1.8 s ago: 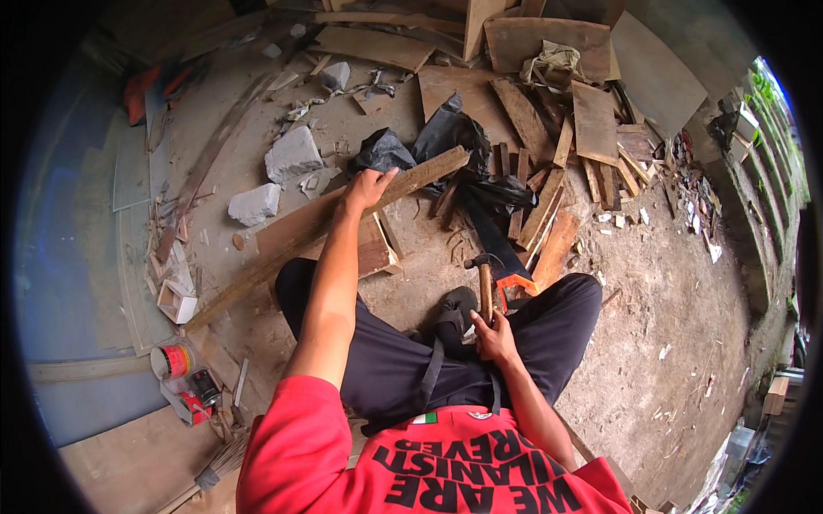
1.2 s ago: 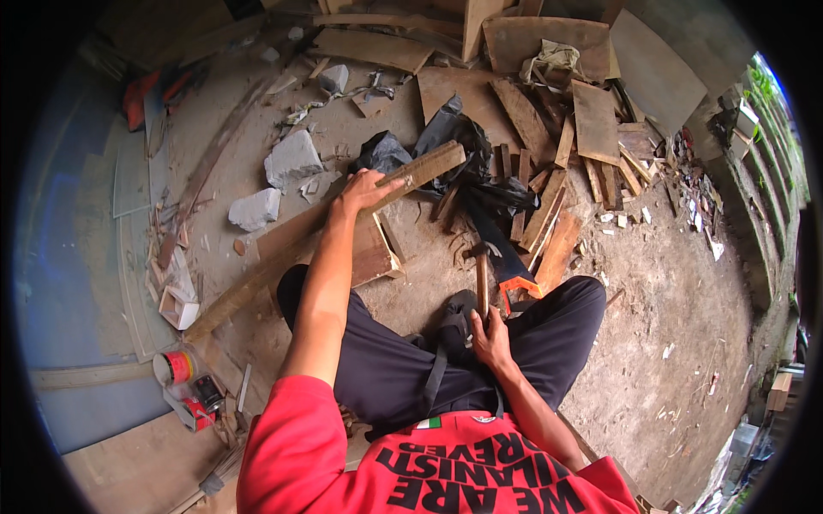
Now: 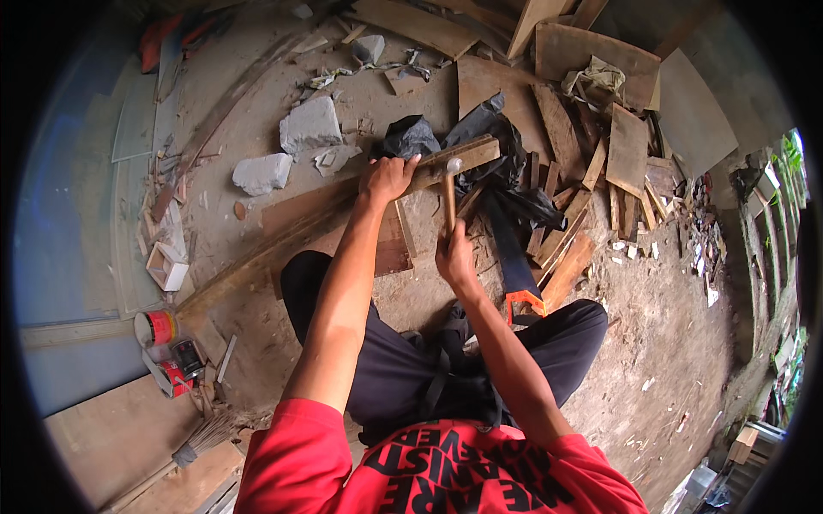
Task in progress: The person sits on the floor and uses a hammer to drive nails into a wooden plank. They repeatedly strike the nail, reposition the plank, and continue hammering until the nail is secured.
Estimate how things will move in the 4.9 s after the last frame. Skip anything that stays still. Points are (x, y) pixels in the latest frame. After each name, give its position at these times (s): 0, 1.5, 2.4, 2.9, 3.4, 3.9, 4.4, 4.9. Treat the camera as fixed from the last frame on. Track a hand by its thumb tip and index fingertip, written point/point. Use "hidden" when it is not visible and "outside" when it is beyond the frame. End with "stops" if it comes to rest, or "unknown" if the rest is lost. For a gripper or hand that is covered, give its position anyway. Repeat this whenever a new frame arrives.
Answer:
long wooden plank: (332, 218) (329, 218) (334, 226) (340, 236) (327, 238) (329, 239) (338, 238) (334, 227)
claw hammer with wooden handle: (449, 200) (453, 194) (484, 267) (514, 269) (465, 206) (454, 204) (475, 215) (483, 234)
left hand: (416, 156)/(395, 172) (413, 155)/(396, 172) (428, 180)/(403, 174) (437, 231)/(419, 207) (400, 202)/(395, 201) (399, 205)/(394, 203) (398, 206)/(393, 209) (409, 204)/(401, 211)
right hand: (439, 236)/(451, 233) (432, 216)/(435, 224) (482, 294)/(471, 302) (505, 300)/(523, 290) (488, 225)/(496, 204) (493, 211)/(477, 189) (504, 223)/(510, 215) (499, 252)/(514, 246)

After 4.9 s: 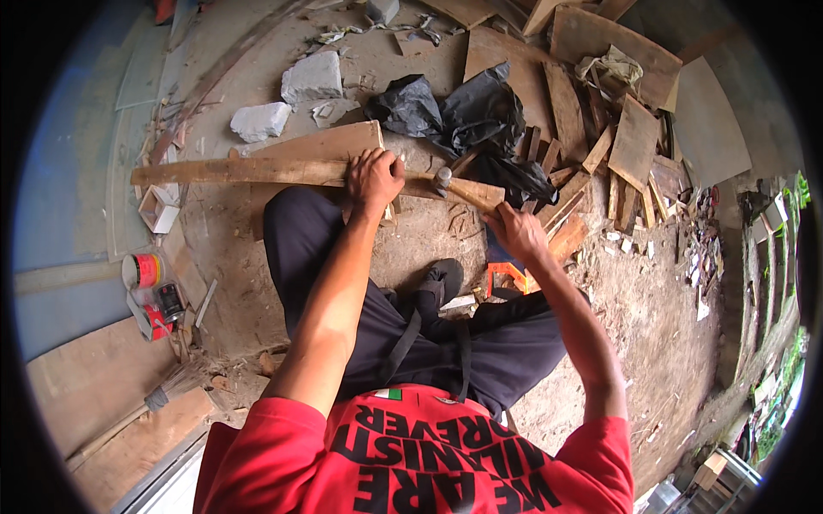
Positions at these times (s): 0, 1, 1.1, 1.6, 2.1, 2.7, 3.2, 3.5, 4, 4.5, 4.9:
long wooden plank: (321, 172) (307, 175) (302, 178) (292, 182) (303, 181) (306, 185) (299, 179) (300, 179) (301, 182) stops
claw hammer with wooden handle: (472, 198) (479, 174) (476, 178) (401, 170) (423, 190) (443, 216) (430, 198) (427, 200) (426, 188) (439, 199) (437, 195)
left hand: (400, 158)/(391, 163) (351, 150)/(346, 158) (341, 151)/(337, 159) (346, 155)/(343, 162) (351, 157)/(346, 165) (351, 155)/(345, 162) (351, 150)/(345, 158) (363, 149)/(356, 155) (376, 154)/(370, 153) stops
right hand: (486, 218)/(503, 215) (493, 202)/(510, 202) (493, 207)/(507, 209) (430, 191)/(440, 181) (449, 218)/(463, 203) (453, 234)/(463, 226) (439, 221)/(458, 225) (434, 222)/(452, 227) (433, 207)/(450, 211) (444, 229)/(459, 216) (444, 230)/(454, 208)

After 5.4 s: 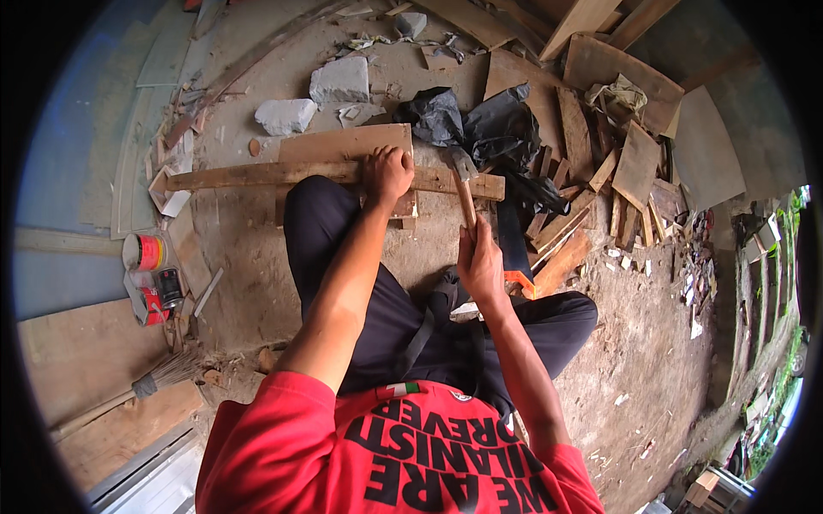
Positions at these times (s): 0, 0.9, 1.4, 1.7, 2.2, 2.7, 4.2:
long wooden plank: (337, 173) (337, 174) (339, 174) (341, 174) (339, 175) (340, 167) (342, 157)
claw hammer with wooden handle: (467, 200) (487, 215) (446, 219) (464, 225) (466, 227) (512, 247) (479, 231)
left hand: (406, 154)/(399, 160) (407, 155)/(400, 159) (406, 154)/(399, 159) (413, 158)/(405, 162) (433, 191)/(428, 187) (424, 181)/(416, 155) (431, 144)/(409, 148)
right hand: (464, 234)/(475, 219) (474, 235)/(466, 237) (434, 235)/(428, 242) (449, 244)/(443, 251) (453, 247)/(449, 257) (501, 261)/(489, 264) (468, 259)/(479, 252)

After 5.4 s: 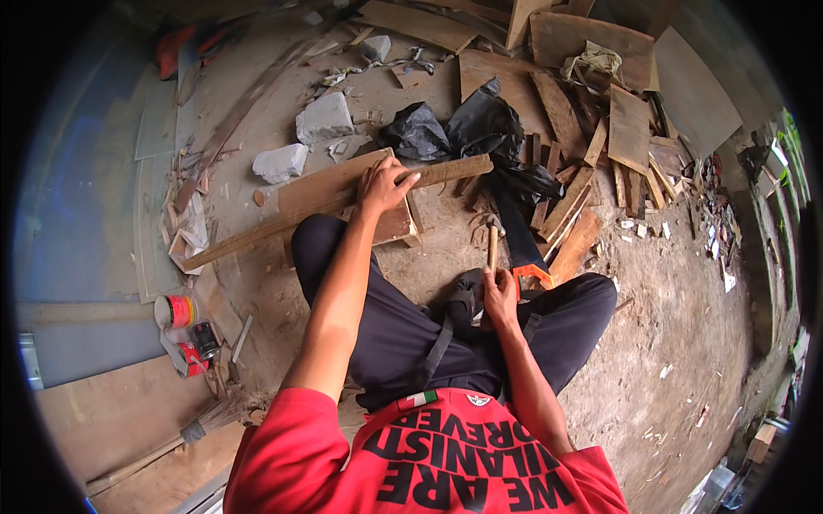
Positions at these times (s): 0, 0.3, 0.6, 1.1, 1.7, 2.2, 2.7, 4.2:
claw hammer with wooden handle: (492, 251) (460, 223) (451, 198) (430, 163) (423, 165) (429, 166) (448, 165) (503, 250)
left hand: (418, 177)/(405, 168) (414, 163)/(401, 160) (407, 149)/(392, 157) (398, 146)/(393, 153) (394, 144)/(390, 150) (386, 144)/(386, 156) (385, 142)/(384, 155) (386, 180)/(347, 152)
right hand: (487, 268)/(486, 275) (450, 242)/(453, 247) (439, 214)/(445, 209) (432, 191)/(440, 171) (428, 193)/(438, 170) (436, 194)/(444, 171) (467, 188)/(462, 164) (504, 266)/(517, 277)

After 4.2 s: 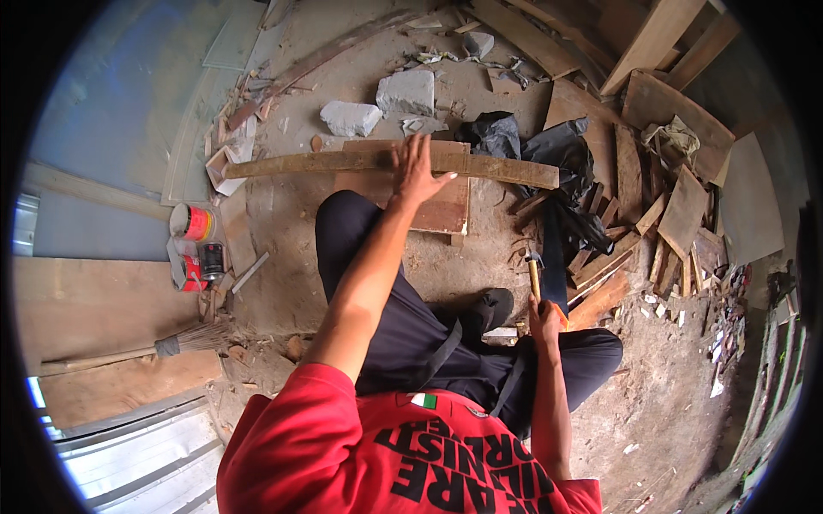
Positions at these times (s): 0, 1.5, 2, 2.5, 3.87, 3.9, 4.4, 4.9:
long wooden plank: (392, 162) (457, 210) (468, 205) (445, 200) (426, 203) stops
claw hammer with wooden handle: (535, 281) (555, 280) (550, 283) (552, 283) (473, 203) (468, 200) (467, 206) (477, 208)
left hand: (453, 174)/(425, 134) (490, 172)/(476, 172) (469, 224)/(476, 191) (440, 180)/(428, 161) (408, 172)/(405, 183) stops
right hand: (532, 297)/(539, 311) (551, 295)/(542, 306) (546, 298)/(541, 307) (541, 307)/(551, 303) (505, 216)/(507, 212) (498, 212)/(502, 209) (494, 220)/(496, 213) (517, 227)/(516, 208)

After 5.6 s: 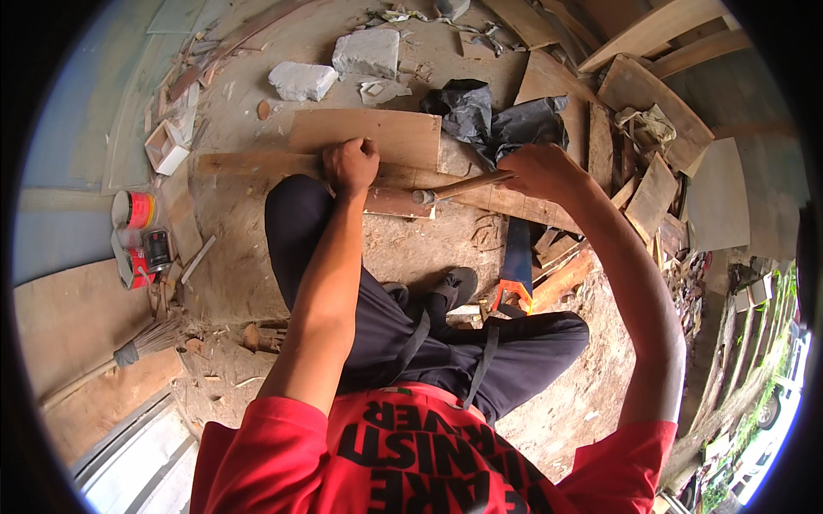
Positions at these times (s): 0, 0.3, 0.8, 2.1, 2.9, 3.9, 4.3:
long wooden plank: (396, 176) (399, 178) (397, 190) (394, 185) (391, 186) (390, 196) (393, 188)
claw hammer with wooden handle: (468, 185) (477, 191) (472, 221) (464, 231) (464, 232) (466, 257) (458, 237)
right hand: (504, 186)/(511, 177) (509, 195)/(524, 183) (492, 226)/(511, 214) (492, 253)/(514, 239) (494, 249)/(508, 243) (487, 272)/(499, 231) (502, 265)/(502, 251)

